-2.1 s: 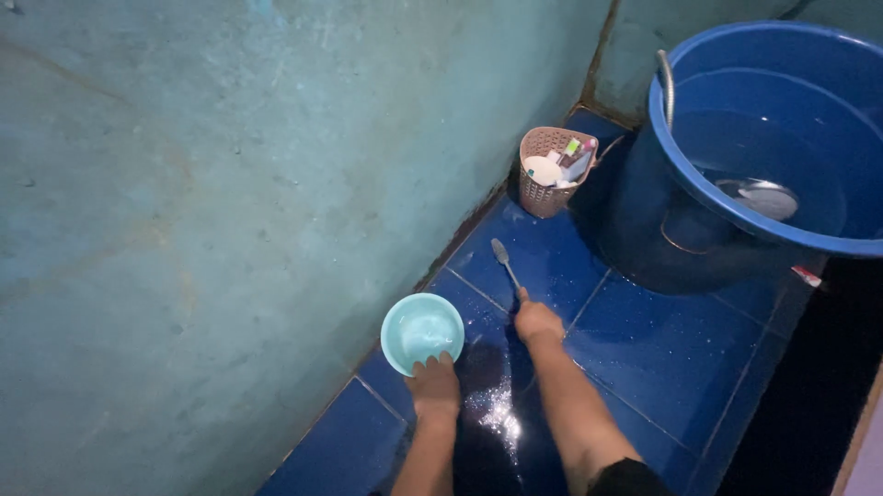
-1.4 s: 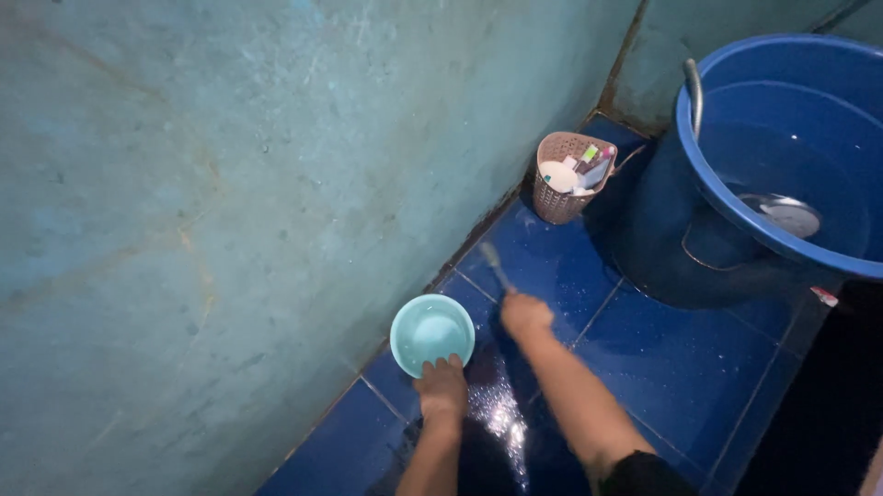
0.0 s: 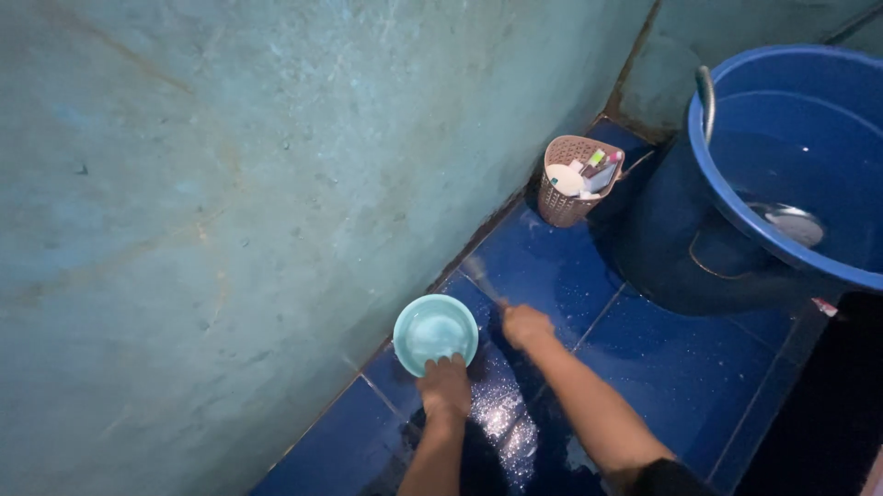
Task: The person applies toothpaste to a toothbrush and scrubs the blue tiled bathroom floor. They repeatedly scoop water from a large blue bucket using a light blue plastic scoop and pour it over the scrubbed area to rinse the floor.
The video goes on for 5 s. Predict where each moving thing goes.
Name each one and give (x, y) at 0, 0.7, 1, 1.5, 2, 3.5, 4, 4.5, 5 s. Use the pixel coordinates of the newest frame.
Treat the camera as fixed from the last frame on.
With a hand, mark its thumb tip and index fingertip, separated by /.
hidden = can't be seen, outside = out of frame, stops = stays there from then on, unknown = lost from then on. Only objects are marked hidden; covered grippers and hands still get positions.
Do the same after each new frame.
light blue plastic scoop: (436, 336) (437, 334) (439, 334) (440, 332) (439, 332) (459, 360) (428, 382) (386, 390) (387, 385)
gray long-handled brush: (487, 287) (497, 280) (497, 269) (488, 270) (565, 283) (655, 420) (625, 410) (598, 385) (610, 373)
left hand: (456, 376)/(456, 358) (459, 375)/(457, 358) (458, 371)/(458, 361) (458, 371)/(458, 362) (457, 368)/(456, 352) (467, 442)/(472, 393) (418, 469)/(427, 420) (420, 430)/(405, 425) (413, 415)/(411, 425)
right hand: (515, 320)/(507, 297) (525, 320)/(523, 312) (521, 292)/(518, 289) (499, 293)/(502, 296) (568, 318)/(571, 331) (646, 490)/(649, 452) (630, 485)/(623, 444) (604, 466)/(596, 423) (593, 448)/(597, 405)

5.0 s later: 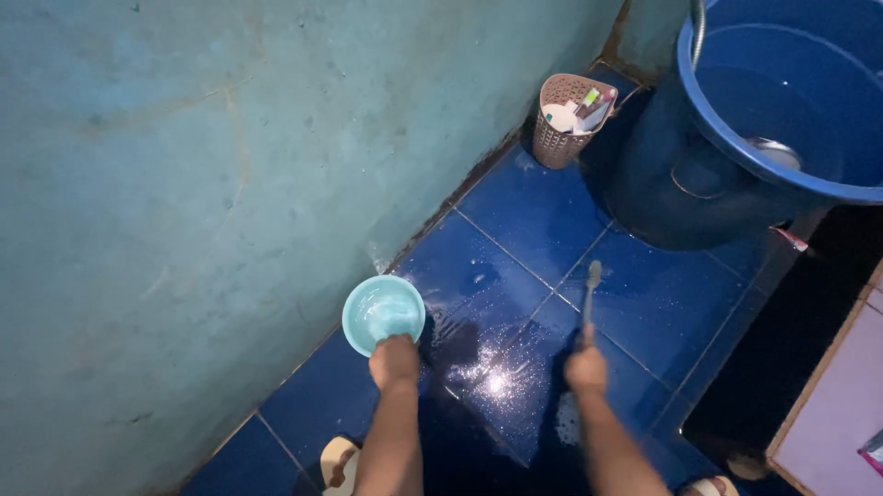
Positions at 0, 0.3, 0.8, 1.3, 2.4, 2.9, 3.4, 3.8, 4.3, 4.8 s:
gray long-handled brush: (589, 299) (472, 328) (454, 300) (476, 252) (426, 263) (418, 267) (440, 243) (437, 252) (485, 233) (494, 226)
left hand: (408, 342)/(406, 351) (399, 341)/(401, 350) (397, 342)/(405, 351) (402, 346)/(405, 348) (413, 341)/(415, 344) (413, 340)/(416, 344) (413, 336)/(416, 342) (420, 335)/(421, 339) stops
right hand: (571, 364)/(576, 328) (511, 375)/(498, 350) (495, 345)/(477, 318) (489, 281)/(497, 300) (437, 301)/(442, 299) (432, 302)/(432, 302) (453, 279)/(453, 274) (455, 294)/(454, 275) (487, 268)/(492, 264) (498, 257)/(498, 269)

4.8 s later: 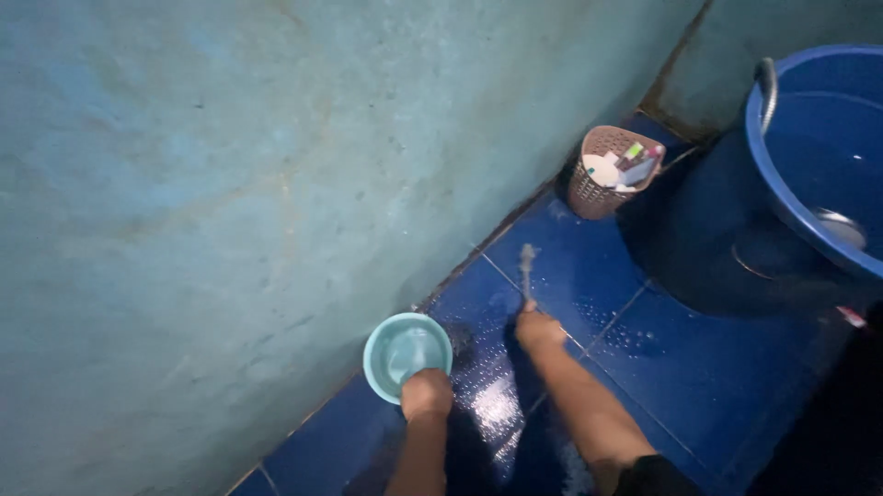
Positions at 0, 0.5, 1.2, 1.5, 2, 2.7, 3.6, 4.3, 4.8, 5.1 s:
light blue plastic scoop: (408, 357) (408, 358) (410, 356) (411, 355) (407, 353) (380, 400) (361, 409) stops
gray long-handled brush: (527, 277) (545, 310) (573, 334) (505, 281) (527, 310) (496, 322) (412, 358) (431, 326) (442, 308) (429, 327)
left hand: (443, 386)/(444, 386) (442, 387)/(444, 388) (440, 383)/(443, 387) (439, 381)/(443, 383) (436, 376)/(441, 380) (410, 423)/(415, 425) (403, 421)/(403, 420) (406, 424)/(404, 419) (404, 421)/(407, 423) (408, 418)/(407, 419)
right hand: (530, 311)/(529, 322) (597, 338)/(573, 315) (612, 374)/(599, 346) (530, 300)/(536, 311) (545, 364)/(544, 346) (510, 369)/(501, 343) (451, 401)/(446, 400) (436, 377)/(431, 353) (448, 354)/(441, 333) (439, 372)/(427, 377)

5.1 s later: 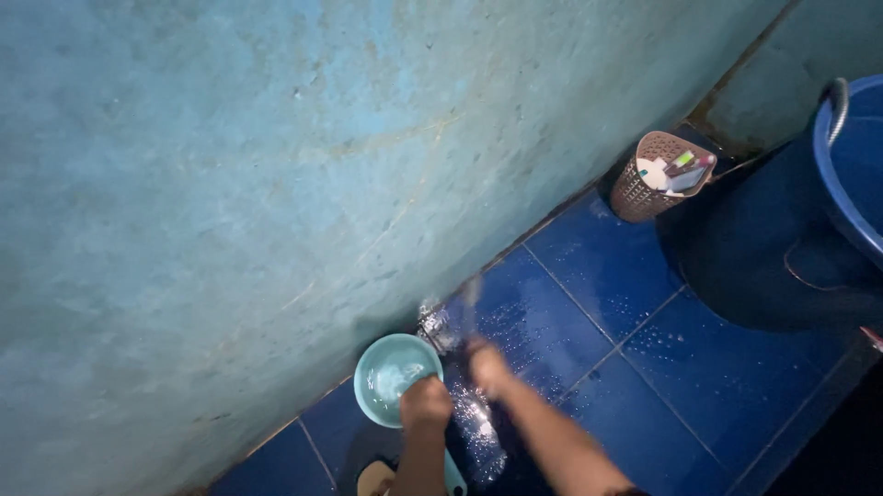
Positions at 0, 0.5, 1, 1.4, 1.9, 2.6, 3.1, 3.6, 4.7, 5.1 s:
gray long-handled brush: (470, 310) (468, 378) (523, 339) (526, 355) (521, 410) (492, 401) (549, 354) (479, 361) (523, 365) (482, 416)
left hand: (441, 394)/(440, 396) (441, 390)/(442, 389) (441, 386)/(442, 388) (436, 395)/(436, 394) (426, 427)/(428, 398) (427, 410)/(422, 405) (426, 416)/(425, 400) (426, 411)/(429, 397) stops
right hand: (477, 354)/(464, 357) (497, 402)/(492, 394) (545, 397)/(534, 364) (551, 413)/(540, 383) (569, 473)/(549, 436) (534, 437)/(529, 439) (560, 416)/(550, 389) (538, 403)/(519, 387) (545, 433)/(535, 405) (520, 451)/(505, 418)

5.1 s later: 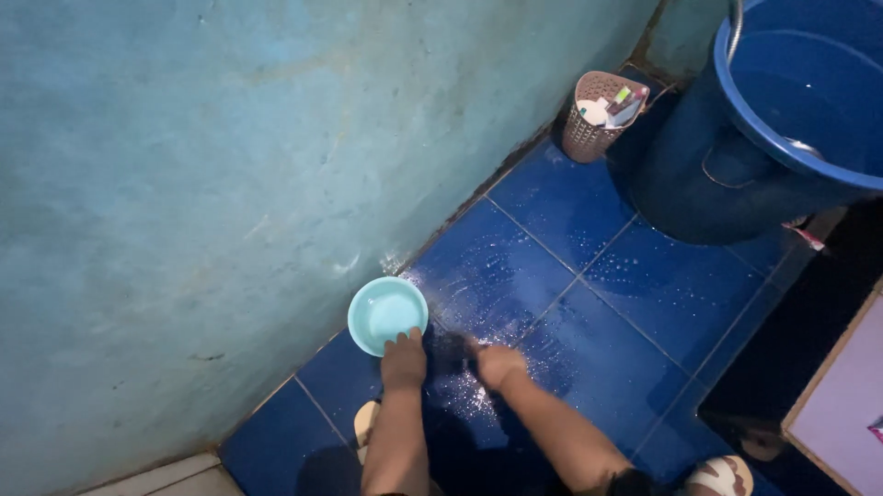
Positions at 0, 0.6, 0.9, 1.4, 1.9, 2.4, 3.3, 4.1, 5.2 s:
light blue plastic scoop: (388, 317) (388, 316) (389, 315) (409, 314) (435, 296) (448, 276) stops
gray long-handled brush: (455, 338) (441, 319) (550, 276) (575, 307) (580, 279) (575, 244) (564, 206) (556, 194) (535, 218)
left hand: (413, 346)/(413, 338) (414, 345)/(413, 336) (415, 345)/(415, 336) (431, 347)/(438, 331) (450, 330)/(457, 326) (456, 309)/(462, 305) stops
right hand: (490, 360)/(477, 338) (471, 338)/(465, 334) (559, 322)/(554, 311) (606, 352)/(597, 325) (602, 318)/(592, 308) (581, 296)/(571, 264) (579, 255)/(574, 233) (563, 212)/(561, 230) (555, 236)/(561, 271)

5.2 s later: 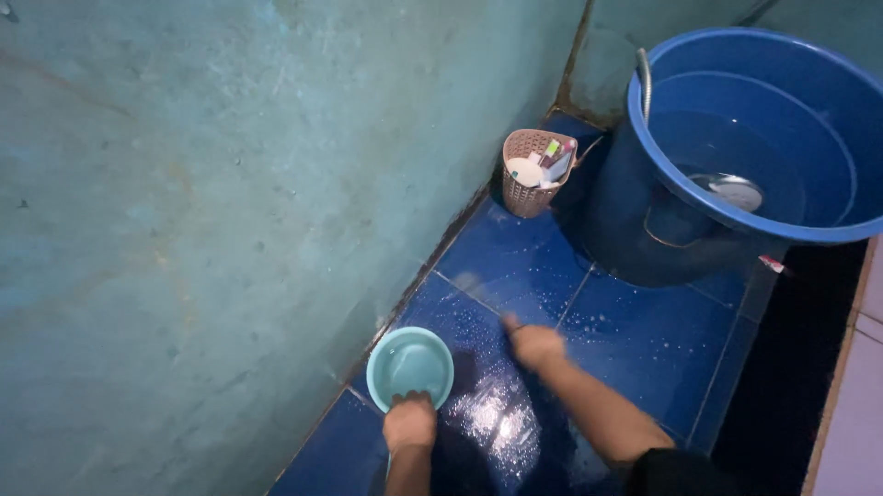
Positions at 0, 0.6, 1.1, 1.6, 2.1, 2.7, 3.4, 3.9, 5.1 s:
light blue plastic scoop: (410, 371) (402, 367) (401, 370) (410, 398) (410, 398) (410, 398) (410, 398) (410, 398) (409, 365)
gray long-handled brush: (486, 302) (631, 338) (640, 385) (527, 456) (510, 478) outside (525, 471) (564, 484) (592, 415)
left hand: (422, 408)/(422, 408) (414, 410)/(416, 404) (421, 433)/(427, 407) (417, 487)/(427, 452) (416, 495)/(407, 440) (414, 495)/(405, 439) outside/(408, 440) outside/(407, 442) (401, 492)/(388, 448)
right hand: (509, 320)/(524, 356) (629, 373)/(628, 370) (663, 439)/(653, 404) outside/(560, 480) outside outside outside/(566, 489) outside (603, 483)/(597, 449)

